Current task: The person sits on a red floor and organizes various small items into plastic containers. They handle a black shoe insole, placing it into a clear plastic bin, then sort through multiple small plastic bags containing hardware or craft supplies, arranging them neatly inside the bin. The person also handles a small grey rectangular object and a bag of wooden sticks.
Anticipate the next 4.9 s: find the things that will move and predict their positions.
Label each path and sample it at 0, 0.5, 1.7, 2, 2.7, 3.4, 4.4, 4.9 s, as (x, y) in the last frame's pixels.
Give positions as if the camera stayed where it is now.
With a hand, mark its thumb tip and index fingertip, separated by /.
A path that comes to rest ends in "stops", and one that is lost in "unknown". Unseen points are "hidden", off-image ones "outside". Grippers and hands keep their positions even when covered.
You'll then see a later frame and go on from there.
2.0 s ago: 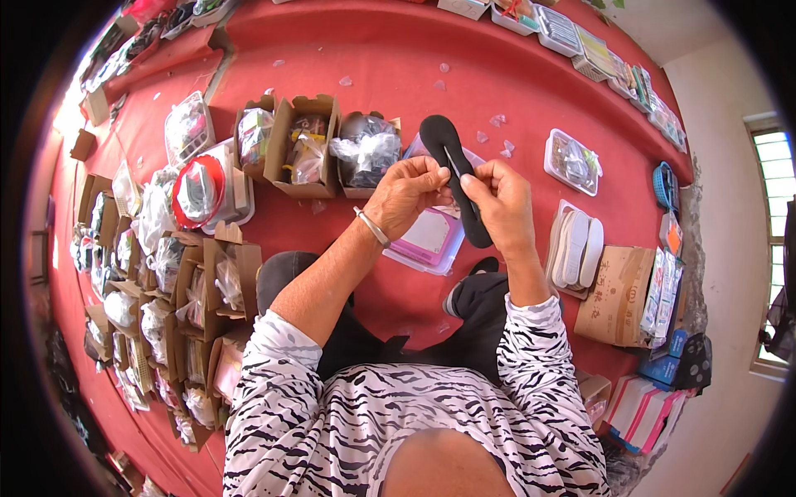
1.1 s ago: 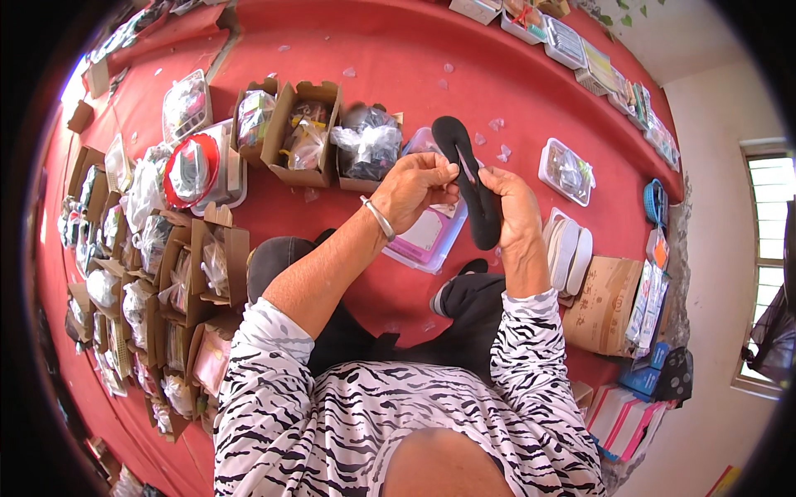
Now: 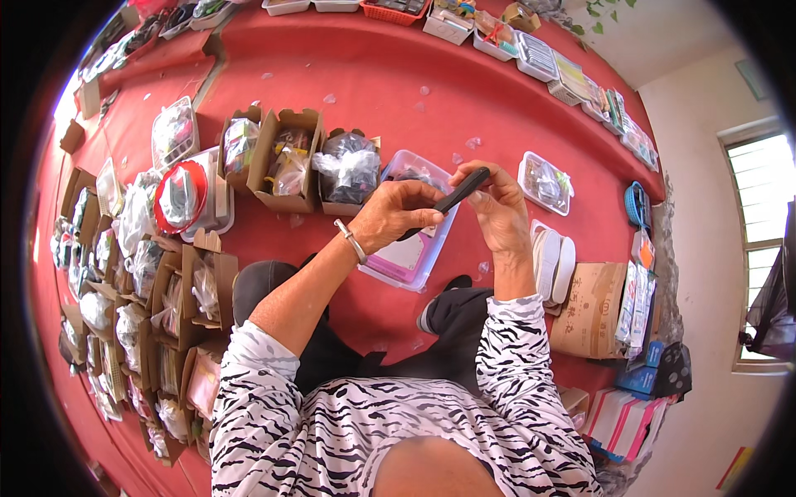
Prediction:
black slotted foam insole: (448, 201) (455, 204) (447, 212) (442, 212) (435, 195) (437, 198) (431, 213) (455, 193)
left hand: (441, 218)/(441, 205) (448, 221)/(443, 207) (441, 203)/(441, 222) (441, 207)/(434, 226) (429, 187)/(433, 206) (425, 188)/(429, 206) (421, 182)/(431, 200) (436, 210)/(434, 219)
right hand: (468, 194)/(467, 170) (477, 188)/(475, 180) (495, 168)/(487, 170) (490, 169)/(482, 172) (483, 164)/(471, 168) (451, 182)/(446, 188) (443, 192)/(437, 198) (467, 176)/(462, 182)

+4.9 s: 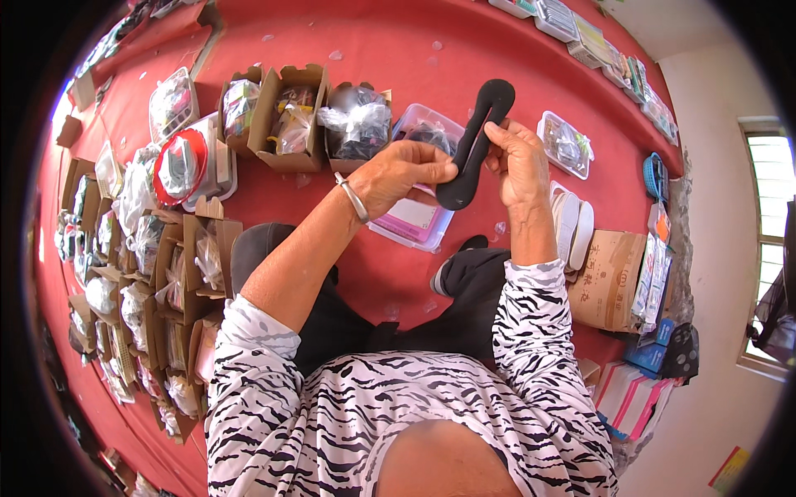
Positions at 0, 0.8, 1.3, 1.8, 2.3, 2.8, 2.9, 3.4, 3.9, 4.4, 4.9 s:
black slotted foam insole: (475, 143) (499, 111) (511, 114) (503, 129) (485, 111) (456, 138) (444, 149) (482, 132) (438, 170) (416, 176) (400, 148)
left hand: (454, 161)/(452, 172) (457, 156)/(450, 166) (436, 131)/(463, 160) (440, 158)/(433, 152) (429, 136)/(418, 139) (427, 141)/(422, 141) (422, 138)/(422, 140) (356, 107)/(360, 102) (407, 283)/(399, 270) (385, 279)/(380, 268) (382, 259)/(383, 251)
right hand: (489, 124)/(484, 131) (490, 116)/(479, 124) (501, 121)/(484, 125) (532, 110)/(513, 100) (482, 121)/(470, 119) (452, 151)/(450, 156) (441, 162)/(435, 166) (488, 137)/(498, 142) (442, 166)/(446, 172) (419, 175)/(419, 178) (405, 170)/(405, 162)

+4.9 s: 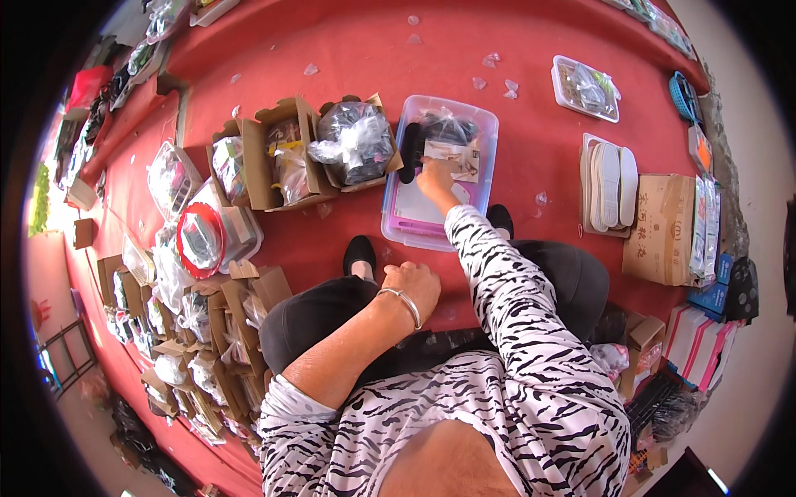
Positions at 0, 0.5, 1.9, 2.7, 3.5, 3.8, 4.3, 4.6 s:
black slotted foam insole: (412, 152) (411, 148) (400, 167) stops
crumpled whitish plastic bag: (350, 142) (350, 142) (320, 120) (472, 143) (322, 171) (314, 174) (267, 203) (259, 167)
left hand: (421, 295)/(420, 285) (419, 290)/(419, 276) (429, 296)/(425, 279) (428, 279)/(427, 270) (340, 171)/(358, 154) (321, 170)/(338, 151) (277, 199)/(297, 182) (273, 198)/(281, 188)
right hand: (425, 172)/(423, 162) (402, 184)/(405, 172) (338, 112)/(344, 115) (480, 123)/(475, 122) (375, 186)/(375, 171) (364, 205)/(367, 192) (309, 226)/(311, 217) (295, 168)/(293, 172)

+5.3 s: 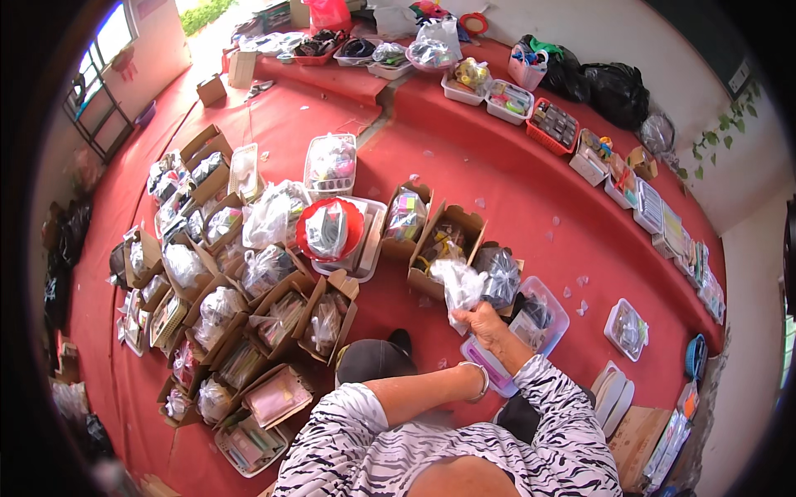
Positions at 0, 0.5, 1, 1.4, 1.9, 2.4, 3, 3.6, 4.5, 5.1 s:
crumpled whitish plastic bag: (458, 285) (425, 173) hidden hidden hidden hidden hidden hidden hidden hidden
clear bag of dark items: (498, 276) (498, 276) (498, 276) (498, 276) (498, 276) (498, 276) (491, 277) (558, 271) (509, 355) (507, 348)
left hand: (471, 402)/(467, 393) (466, 399)/(466, 394) (461, 395)/(458, 392) (476, 396)/(471, 393) (474, 396)/(473, 389) (501, 407)/(500, 396) (501, 399)/(502, 384) (501, 407)/(501, 394) (475, 419)/(478, 410) (482, 406)/(479, 400)
right hand: (453, 314)/(450, 310) (432, 191)/(427, 190) (480, 180)/(472, 184) (534, 299)/(528, 300) (548, 333)/(545, 338) (513, 280)/(512, 278) (499, 270)/(507, 274) (572, 269)/(575, 275) (517, 356)/(513, 351) (506, 347)/(521, 337)

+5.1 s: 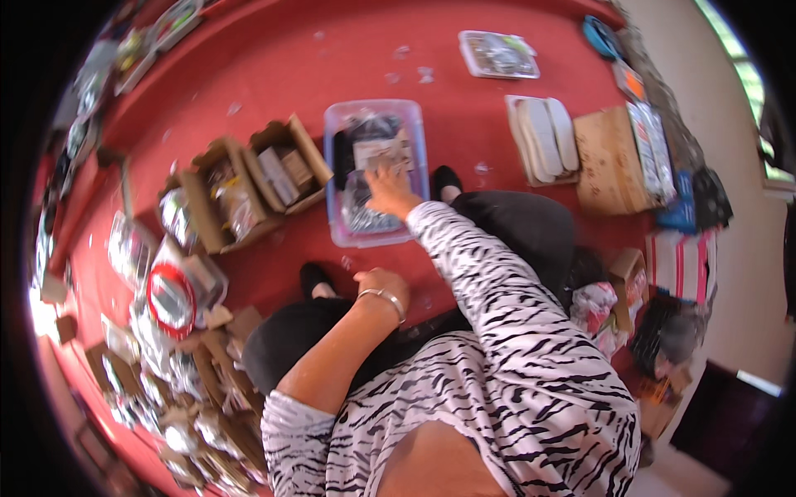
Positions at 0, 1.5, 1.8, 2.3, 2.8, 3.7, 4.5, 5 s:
left hand: (395, 296)/(390, 289) (405, 299)/(397, 280) (425, 287)/(407, 270) (435, 240)/(419, 241) (426, 262)/(406, 257) (370, 244)/(377, 224) (286, 241)/(272, 228) (273, 182)/(285, 169)
right hand: (373, 197)/(376, 174) (377, 211)/(376, 192) (379, 206)/(380, 199) (369, 203)/(362, 182) (368, 212)/(363, 181) (365, 195)/(358, 159) (318, 245)/(299, 179) (375, 264)/(364, 197)

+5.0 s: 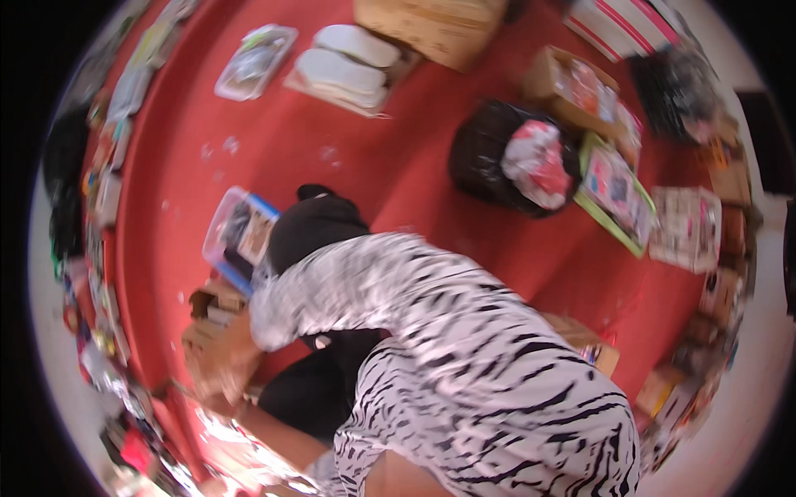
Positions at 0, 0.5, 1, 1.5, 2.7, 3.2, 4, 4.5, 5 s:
red and white plastic bag: (537, 163) (537, 163) (550, 168) (304, 79) (244, 256) (234, 243) (216, 341) (226, 331) (227, 273)
left hand: (194, 366)/(197, 348) (199, 329)/(205, 310) (203, 329)/(203, 313) (197, 338)/(193, 324) (192, 357)/(189, 344) (200, 339)/(200, 326) (195, 354)/(194, 325) (238, 404)/(227, 394) (259, 403)/(251, 400)
right hand: (233, 384)/(198, 363) (525, 167)/(561, 137) (567, 156)/(565, 158) (336, 53)/(324, 46) (256, 250)/(241, 248) (244, 244)/(233, 241) (203, 368)/(191, 355) (227, 357)/(203, 342) (270, 313)/(269, 311)

